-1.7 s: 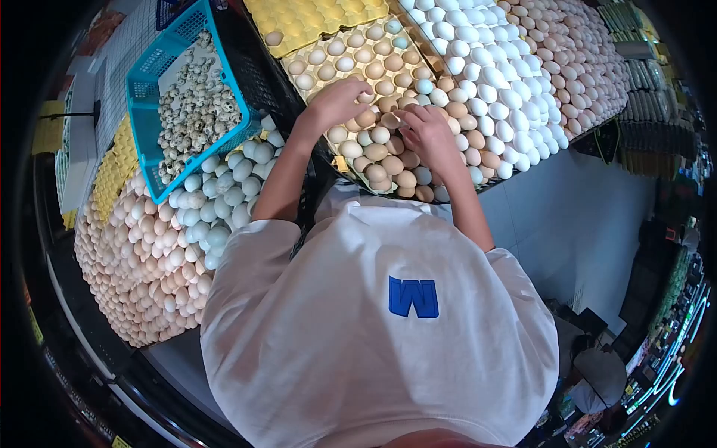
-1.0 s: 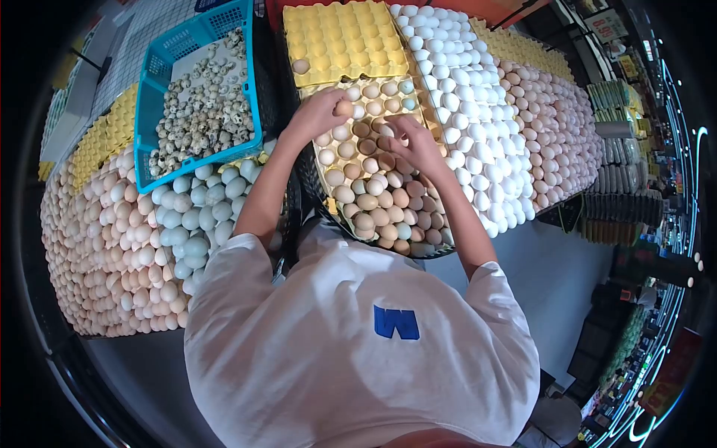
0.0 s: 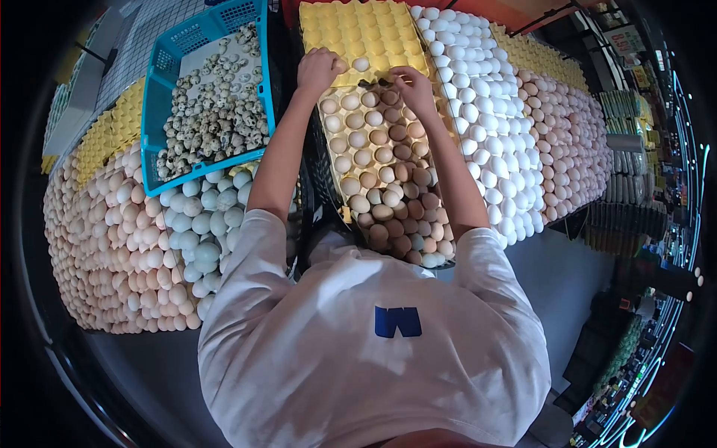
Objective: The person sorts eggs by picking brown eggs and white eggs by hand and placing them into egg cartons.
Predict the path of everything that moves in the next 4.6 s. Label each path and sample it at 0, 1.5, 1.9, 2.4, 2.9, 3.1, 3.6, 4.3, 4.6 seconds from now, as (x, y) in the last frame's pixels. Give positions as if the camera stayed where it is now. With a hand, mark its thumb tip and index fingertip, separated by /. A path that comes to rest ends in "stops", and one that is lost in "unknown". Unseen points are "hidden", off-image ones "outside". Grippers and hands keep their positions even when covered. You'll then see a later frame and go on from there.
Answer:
brown egg: hidden (388, 76) (383, 61) stops
tan egg: hidden (430, 115) (404, 61) stops
brown egg: hidden hidden hidden hidden (442, 192) (441, 180) (438, 148) (408, 43) (416, 48)
pale blue egg: hidden hidden hidden hidden (438, 158) (450, 148) (451, 127) (422, 63) (418, 62)
left hand: (339, 67)/(336, 60) (397, 82)/(384, 73) (386, 67)/(380, 59) (405, 91)/(406, 84) (441, 193)/(435, 182) (445, 201)/(447, 187) (438, 157)/(436, 138) (412, 44)/(404, 34) (414, 45)/(412, 44)
right hand: (394, 77)/(392, 71) (421, 125)/(427, 111) (401, 66)/(402, 53) (433, 129)/(434, 120) (435, 161)/(436, 149) (448, 152)/(452, 141) (449, 121)/(450, 118) (417, 66)/(419, 55) (429, 76)/(428, 66)

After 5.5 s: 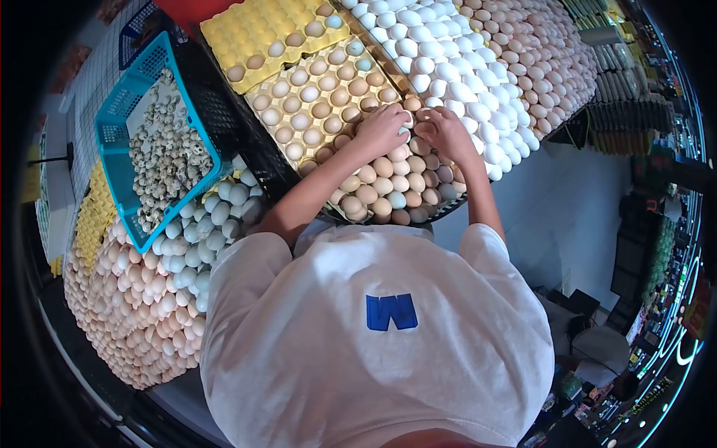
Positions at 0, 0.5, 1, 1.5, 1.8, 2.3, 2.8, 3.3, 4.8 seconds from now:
tan egg: hidden hidden (390, 91) (291, 20) (290, 25) (296, 29) (286, 26) stops
off-white egg: hidden hidden (423, 114) (338, 18) (308, 15) stops
gray-blue egg: hidden hidden hidden hidden hidden hidden hidden (395, 113) (246, 48)
left hand: (407, 135)/(405, 122) (430, 141)/(420, 121) (397, 102)/(383, 90) (296, 18)/(284, 15) (293, 26)/(284, 21) (298, 25)/(290, 21) (398, 129)/(388, 117) (395, 132)/(384, 117) (285, 50)/(280, 44)
right hand: (427, 132)/(425, 119) (426, 112)/(428, 102) (422, 115)/(430, 110) (337, 28)/(338, 11) (307, 21)/(302, 10) (335, 29)/(333, 24) (414, 125)/(416, 116) (403, 119)/(406, 108) (364, 37)/(364, 34)

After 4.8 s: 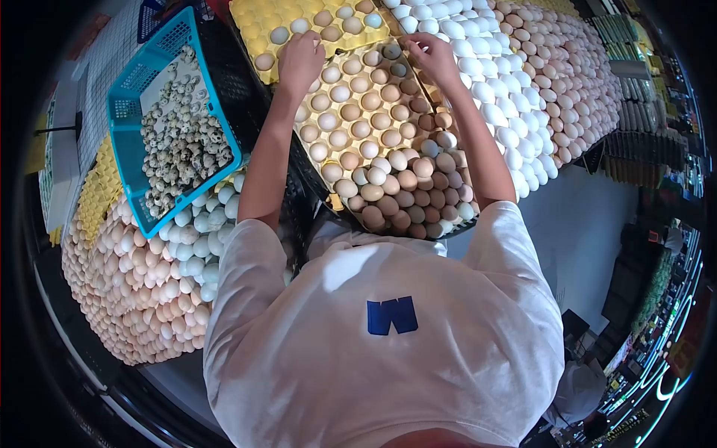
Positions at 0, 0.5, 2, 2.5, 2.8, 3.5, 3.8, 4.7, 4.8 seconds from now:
pale blue egg: hidden (430, 148) hidden hidden (257, 46) stops
cream egg: hidden hidden hidden hidden hidden (336, 113) (247, 31) hidden hidden
beige egg: hidden hidden hidden hidden hidden (396, 129) (348, 37) hidden hidden
left hand: (322, 44)/(316, 37) (421, 146)/(431, 138) (254, 44)/(256, 36) (260, 46)/(259, 35) (356, 127)/(354, 113) (340, 121)/(334, 108) (256, 29)/(243, 28) (262, 30)/(259, 27) (289, 44)/(285, 36)
right hand: (407, 44)/(406, 40) (442, 129)/(437, 119) (268, 24)/(271, 8) (317, 28)/(314, 28) (403, 128)/(401, 121) (396, 138)/(388, 121) (345, 46)/(346, 27) (335, 29)/(334, 27) (365, 59)/(363, 54)

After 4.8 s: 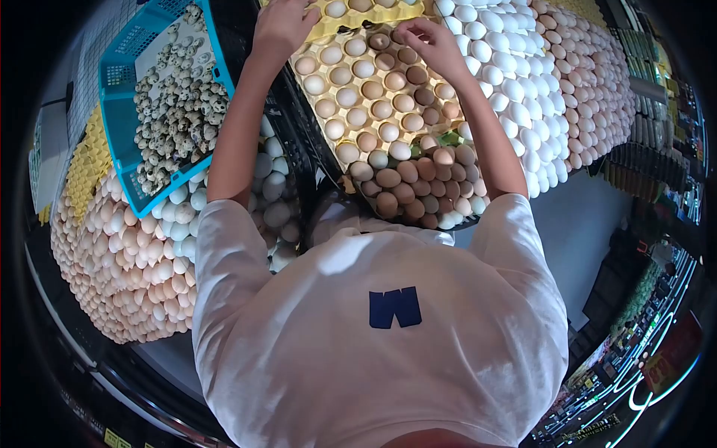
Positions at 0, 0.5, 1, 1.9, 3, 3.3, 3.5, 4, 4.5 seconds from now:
light brown egg: hidden (413, 176) (410, 174) outside outside stops
beige egg: hidden (445, 163) (440, 101) outside outside stops
pinkish egg: hidden hidden hidden hidden (433, 146) (433, 145) (434, 144) (440, 126) outside
white egg: hidden hidden hidden hidden hidden hidden hidden (466, 113) outside
left hand: (317, 9)/outside (409, 179)/(414, 166) (403, 178)/(410, 167) outside (422, 144)/(437, 144) (423, 147)/(439, 143) (425, 148)/(440, 139) (436, 139)/(444, 120) outside
right hand: (401, 36)/(397, 31) (443, 172)/(437, 150) (438, 104)/(433, 89) outside (472, 137)/(472, 134) (466, 134)/(466, 129) (465, 132)/(466, 128) (476, 118)/(469, 109) outside

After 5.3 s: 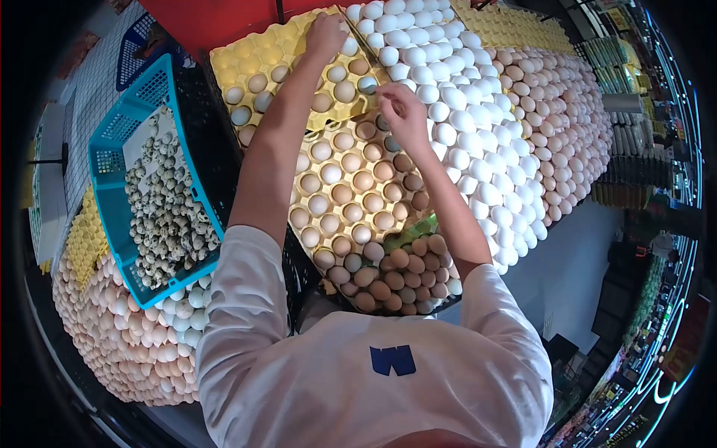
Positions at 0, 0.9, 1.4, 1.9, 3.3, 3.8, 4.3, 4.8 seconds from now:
cream egg: hidden hidden (364, 278) (369, 276) hidden hidden (296, 46) (296, 46)
off-white egg: hidden (369, 244) (375, 254) (407, 194) hidden hidden hidden (315, 38)
gray-blue egg: hidden hidden hidden hidden hidden hidden (352, 247) (273, 53)
brown egg: hidden hidden hidden hidden hidden (390, 266) (393, 234) (337, 47)
left hand: (345, 32)/(341, 19) (352, 255)/(354, 246) (356, 285)/(365, 271) (368, 288)/(365, 270) (333, 125)/(331, 121) (350, 268)/(355, 258) (351, 252)/(348, 238) (281, 52)/(267, 46)
right hand: (380, 100)/(378, 91) (373, 258)/(372, 246) (377, 260)/(380, 244) (408, 201)/(410, 184) (372, 144)/(367, 133) (396, 270)/(394, 259) (392, 243)/(386, 216) (327, 50)/(334, 38)

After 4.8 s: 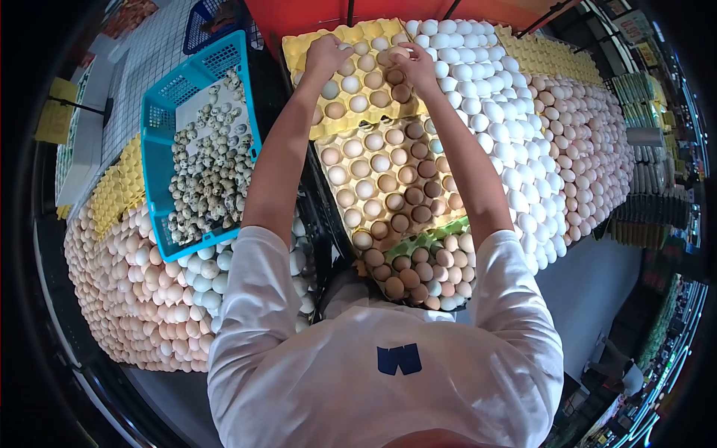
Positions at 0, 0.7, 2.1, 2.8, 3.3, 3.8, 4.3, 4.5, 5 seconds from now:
brown egg: (399, 54) (414, 40) hidden hidden hidden hidden hidden (395, 28) (395, 28)
cream egg: hidden hidden (450, 233) (337, 44) (355, 34) stops
cream egg: hidden hidden (485, 223) (402, 52) (382, 32) stops
pinkish egg: hidden hidden hidden hidden hidden hidden (449, 260) (447, 254) (361, 86)
left hand: (351, 49)/(337, 42) (339, 51)/(335, 47) (452, 241)/(447, 226) (345, 48)/(330, 34) (352, 35)/(353, 29) (414, 120)/(414, 112) (445, 270)/(453, 255) (449, 263)/(448, 253) (362, 76)/(360, 75)
right hand: (391, 54)/(396, 46) (410, 36)/(410, 33) (483, 231)/(487, 213) (398, 51)/(403, 42) (380, 30)/(381, 24) (481, 193)/(478, 186) (480, 247)/(478, 236) (479, 240)/(479, 226) (413, 105)/(409, 94)

